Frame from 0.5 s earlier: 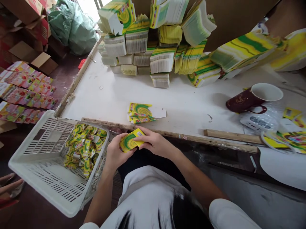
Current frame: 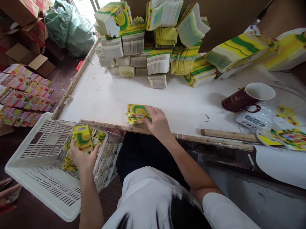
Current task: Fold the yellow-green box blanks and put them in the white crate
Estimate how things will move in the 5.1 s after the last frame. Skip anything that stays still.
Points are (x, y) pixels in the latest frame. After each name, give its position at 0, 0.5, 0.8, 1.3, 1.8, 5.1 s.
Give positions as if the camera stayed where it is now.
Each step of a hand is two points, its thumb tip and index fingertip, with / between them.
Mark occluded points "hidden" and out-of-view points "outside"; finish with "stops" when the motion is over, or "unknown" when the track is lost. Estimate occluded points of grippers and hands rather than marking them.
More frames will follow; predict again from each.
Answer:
yellow-green box blank: (141, 112) (118, 142) (111, 144) (131, 139) (136, 151) hidden
yellow-green box blank: hidden (143, 113) (143, 113) (143, 113) (143, 113) (132, 136)
left hand: (102, 143)/(80, 138) (123, 141)/(123, 131) (101, 145)/(115, 136) (117, 155)/(112, 127) (140, 154)/(134, 142) (113, 142)/(126, 139)
right hand: (142, 121)/(141, 109) (130, 146)/(131, 132) (119, 159)/(121, 143) (138, 139)/(131, 142) (133, 144)/(129, 129) unknown

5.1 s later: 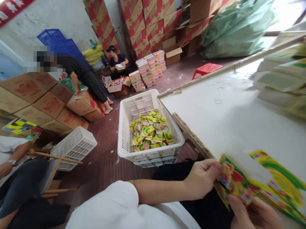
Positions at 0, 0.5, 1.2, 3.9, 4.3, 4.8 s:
yellow-green box blank: (238, 182) (261, 198) (258, 199) hidden hidden hidden
yellow-green box blank: (282, 178) (282, 178) (282, 178) (246, 162) (218, 164) (236, 191)
left hand: (220, 164)/(223, 173) (226, 173)/(227, 148) (231, 211)/(248, 183) (260, 183)/(274, 175) (224, 157)/(245, 174) (217, 194)/(234, 162)

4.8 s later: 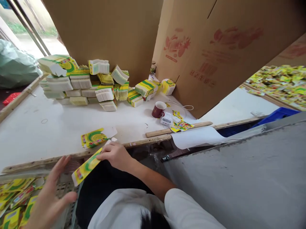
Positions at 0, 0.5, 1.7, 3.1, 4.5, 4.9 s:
yellow-green box blank: (97, 137) (97, 137) (97, 137) (97, 137) (82, 168) (88, 167)
left hand: (83, 182)/(75, 157) (104, 171)/(88, 158) (96, 173)/(86, 163) (83, 171)/(77, 164) (88, 179)/(75, 162) (96, 173)/(79, 159)
right hand: (98, 160)/(95, 163) (93, 163)/(86, 157) (93, 171)/(86, 164) (104, 140)/(101, 135) (85, 170)/(79, 162) (86, 164)/(82, 166)

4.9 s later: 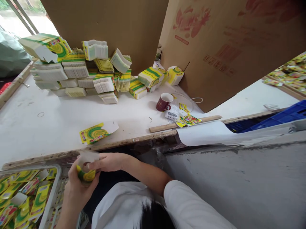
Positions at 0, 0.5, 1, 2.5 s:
yellow-green box blank: (87, 168) (92, 174) (90, 170) hidden
left hand: (97, 172)/(77, 158) (99, 175)/(86, 165) (93, 172)/(83, 163) (94, 172)/(92, 162)
right hand: (84, 167)/(81, 166) (85, 178)/(80, 166) (95, 168)/(83, 161) (110, 136)/(103, 131)

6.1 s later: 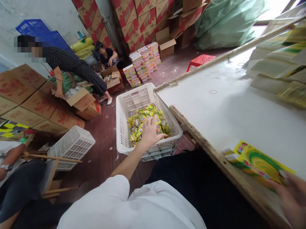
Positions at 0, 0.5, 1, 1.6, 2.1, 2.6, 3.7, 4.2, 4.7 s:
yellow-green box blank: hidden hidden (209, 157) (221, 166) (240, 182) (230, 194) (225, 183) (159, 120) hidden
yellow-green box blank: hidden hidden (265, 163) (265, 163) (265, 163) (265, 163) (265, 163) (273, 161) (215, 157)
left hand: (168, 135)/(161, 117) (204, 171)/(203, 155) (215, 159)/(227, 151) (209, 155)/(214, 152) (234, 201)/(233, 170) (227, 202)/(242, 181) (216, 191)/(224, 173) (167, 129)/(159, 112) (234, 164)/(239, 163)

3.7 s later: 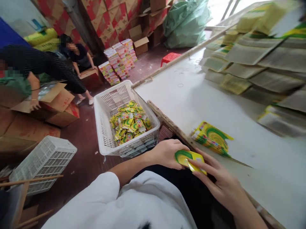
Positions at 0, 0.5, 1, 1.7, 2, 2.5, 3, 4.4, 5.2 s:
yellow-green box blank: (191, 161) (136, 117) hidden hidden hidden hidden hidden hidden hidden
yellow-green box blank: (215, 138) (218, 135) (182, 142) (200, 148) (191, 151) (193, 167) (190, 158) (190, 153) hidden
left hand: (187, 169)/(190, 152) (145, 124)/(135, 110) (193, 144)/(198, 143) (177, 142)/(181, 128) (189, 169)/(192, 145) (186, 177)/(196, 158) (182, 168)/(184, 150) (189, 164)/(187, 146) (184, 160)/(184, 145)
right hand: (192, 169)/(186, 159) (224, 146)/(232, 136) (188, 157)/(202, 143) (210, 158)/(206, 151) (194, 162)/(194, 151) (198, 162)/(191, 143) (194, 162)/(192, 149) (194, 158)/(204, 143) (224, 149)/(230, 140)

